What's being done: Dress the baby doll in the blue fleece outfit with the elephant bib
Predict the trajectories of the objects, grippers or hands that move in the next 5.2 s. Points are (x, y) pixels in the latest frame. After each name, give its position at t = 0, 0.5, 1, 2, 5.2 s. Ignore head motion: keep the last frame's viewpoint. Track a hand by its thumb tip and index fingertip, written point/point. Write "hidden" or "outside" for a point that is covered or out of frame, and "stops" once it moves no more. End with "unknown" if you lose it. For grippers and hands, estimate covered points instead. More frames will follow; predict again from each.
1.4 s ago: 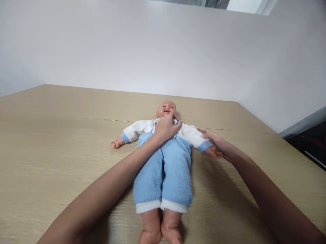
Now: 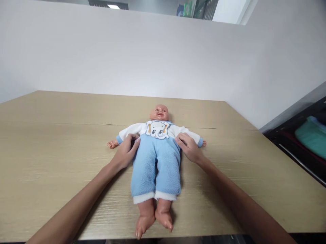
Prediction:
baby doll in blue fleece outfit: (158, 149) (159, 149) (158, 149) (156, 151) (139, 144)
left hand: (139, 140)/(139, 139) (139, 136)/(138, 141) (140, 134)/(140, 135) (177, 126)/(176, 122) (138, 105)/(143, 108)
right hand: (175, 139)/(179, 145) (179, 137)/(179, 132) (184, 140)/(186, 135) (181, 140)/(182, 135) (173, 145)/(173, 141)

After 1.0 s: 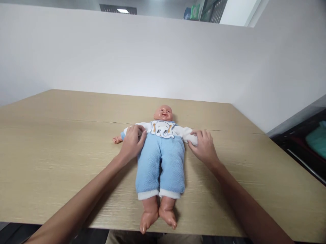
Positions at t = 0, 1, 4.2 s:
baby doll in blue fleece outfit: (162, 148) (161, 150) (144, 142)
left hand: (145, 132)/(145, 133) (182, 127)/(181, 123) (145, 105)/(149, 108)
right hand: (189, 140)/(190, 136) (185, 140)/(186, 135) (177, 145)/(178, 141)

